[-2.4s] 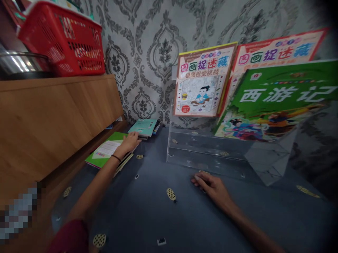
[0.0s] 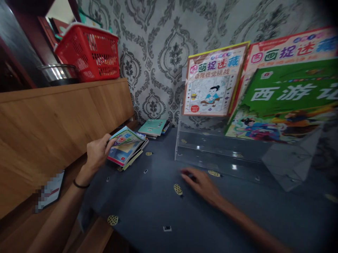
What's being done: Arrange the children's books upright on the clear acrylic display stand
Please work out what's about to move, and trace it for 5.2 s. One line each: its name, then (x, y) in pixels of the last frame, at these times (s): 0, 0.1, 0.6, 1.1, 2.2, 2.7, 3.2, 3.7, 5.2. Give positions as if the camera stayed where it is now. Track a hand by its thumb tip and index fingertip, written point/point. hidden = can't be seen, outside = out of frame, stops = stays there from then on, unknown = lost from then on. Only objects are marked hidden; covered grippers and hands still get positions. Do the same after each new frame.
green-bordered picture puzzle book: (123, 134) (126, 135) (152, 177) (170, 199) stops
left hand: (115, 138)/(109, 144) (119, 135)/(113, 142) (153, 138)/(143, 147) (149, 160)/(149, 162) (151, 166)/(153, 167) (150, 167)/(151, 167) (155, 169)/(157, 168) (179, 196)/(185, 187) (147, 215)/(149, 201)
right hand: (181, 174)/(178, 172) (171, 170)/(168, 159) (166, 176)/(163, 168) (179, 198)/(178, 201) (150, 193)/(151, 174) (170, 186)/(173, 171) (180, 189)/(175, 176) (188, 180)/(182, 167) (153, 174)/(145, 166)

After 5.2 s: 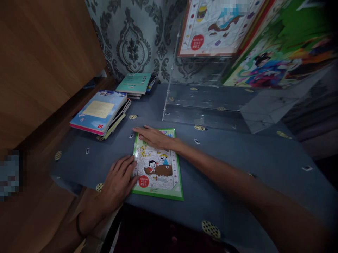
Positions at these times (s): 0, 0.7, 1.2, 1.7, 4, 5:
left hand: (138, 177)/(139, 164) (138, 171)/(139, 157) (141, 132)/(146, 129) (141, 132)/(146, 128) (144, 133)/(141, 133) unknown
right hand: (140, 137)/(130, 131) (150, 126)/(143, 123) (142, 163)/(134, 154) (137, 195)/(125, 187) (174, 157)/(180, 136) unknown

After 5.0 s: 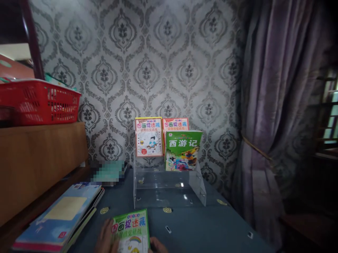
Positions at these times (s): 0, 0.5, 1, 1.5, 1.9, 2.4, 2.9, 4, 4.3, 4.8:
green-bordered picture puzzle book: hidden hidden outside outside outside outside (132, 252) (133, 245) (131, 237) (133, 242)

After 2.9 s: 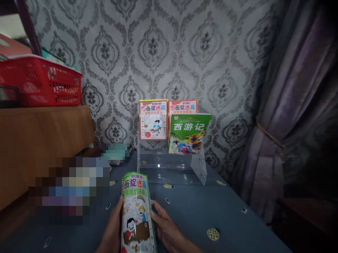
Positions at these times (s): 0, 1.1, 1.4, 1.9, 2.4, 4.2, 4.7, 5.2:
green-bordered picture puzzle book: (136, 214) (137, 209) (135, 204) (135, 207) (135, 207) (155, 117) (154, 126) (153, 129)
left hand: (126, 195)/(136, 195) (120, 190)/(119, 190) (124, 188)/(122, 188) (123, 189)/(123, 190) (122, 191)/(122, 192) (138, 117)/(137, 115) (139, 125)/(140, 122) (138, 130)/(139, 130)
right hand: (150, 209)/(143, 205) (154, 199)/(149, 196) (153, 198)/(150, 195) (152, 199)/(149, 194) (149, 204)/(147, 198) unknown

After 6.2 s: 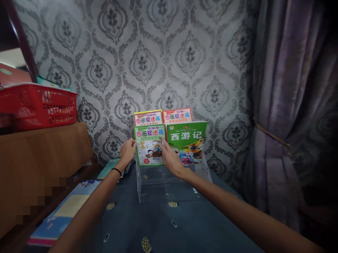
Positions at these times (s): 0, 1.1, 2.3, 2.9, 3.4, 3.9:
blue fairy tale book: (69, 209) (69, 209) (69, 209) (69, 209) (77, 205) (76, 209)
left hand: (135, 143)/(136, 145) (136, 145)/(135, 144) (89, 210)/(83, 202) (79, 224)/(79, 211) (72, 208)/(61, 209) (72, 211)/(58, 211)
right hand: (165, 155)/(156, 142) (161, 160)/(154, 157) (148, 209)/(137, 208) (141, 234)/(133, 237) (142, 237)/(134, 239) (142, 237)/(134, 240)

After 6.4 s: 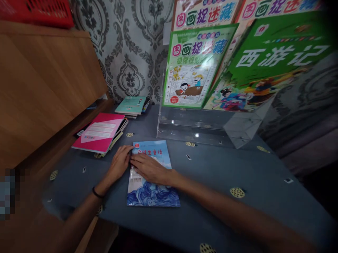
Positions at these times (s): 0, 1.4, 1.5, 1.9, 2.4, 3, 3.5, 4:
left hand: (129, 153)/(135, 148) (161, 155)/(165, 148) (166, 161)/(170, 154) (179, 209)/(184, 198) (164, 181)/(172, 174) (140, 145)/(145, 146) stops
right hand: (133, 168)/(128, 164) (168, 146)/(160, 139) (167, 146)/(160, 138) (166, 148)/(160, 139) (161, 154)/(157, 145) (131, 206)/(117, 204) (146, 208)/(137, 189) (154, 159)/(150, 149)

